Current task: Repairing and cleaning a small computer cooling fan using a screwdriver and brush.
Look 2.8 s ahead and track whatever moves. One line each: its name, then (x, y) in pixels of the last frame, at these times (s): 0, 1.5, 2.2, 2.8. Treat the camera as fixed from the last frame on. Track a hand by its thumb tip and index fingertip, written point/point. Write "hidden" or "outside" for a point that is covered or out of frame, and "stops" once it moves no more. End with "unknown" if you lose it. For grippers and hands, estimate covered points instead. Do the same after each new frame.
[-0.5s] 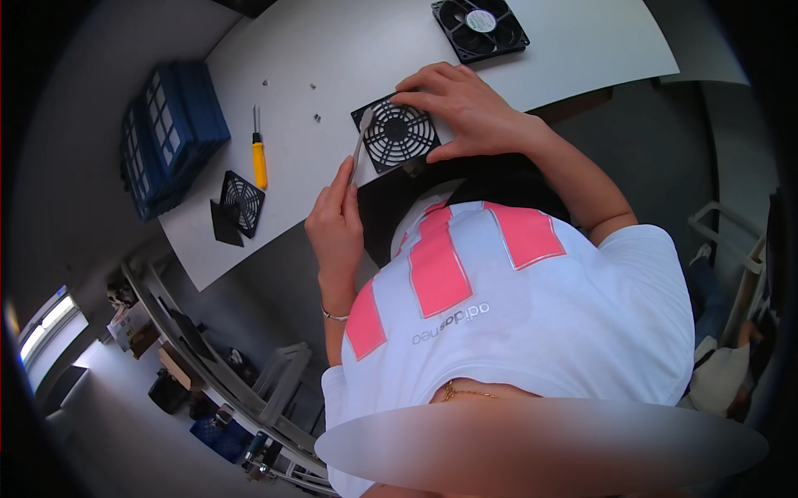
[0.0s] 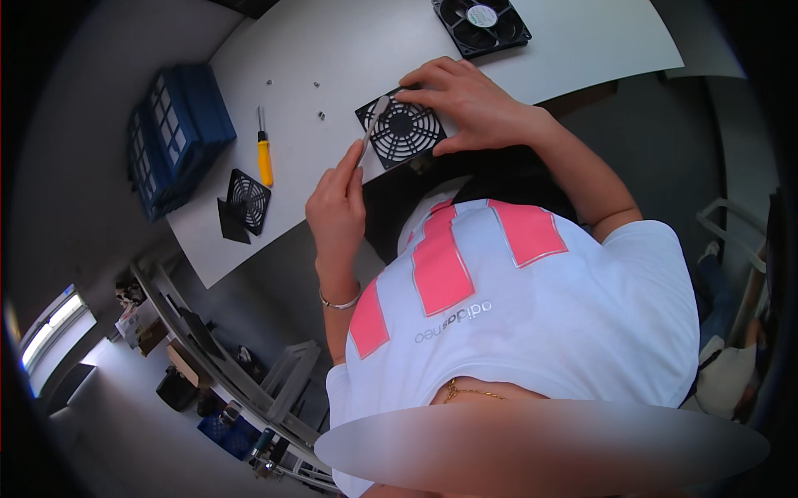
white toothbrush: (369, 129) (361, 133) (363, 155) (376, 153)
left hand: (353, 173)/(354, 146) (347, 173)/(348, 145) (348, 194)/(347, 166) (360, 195)/(362, 167)

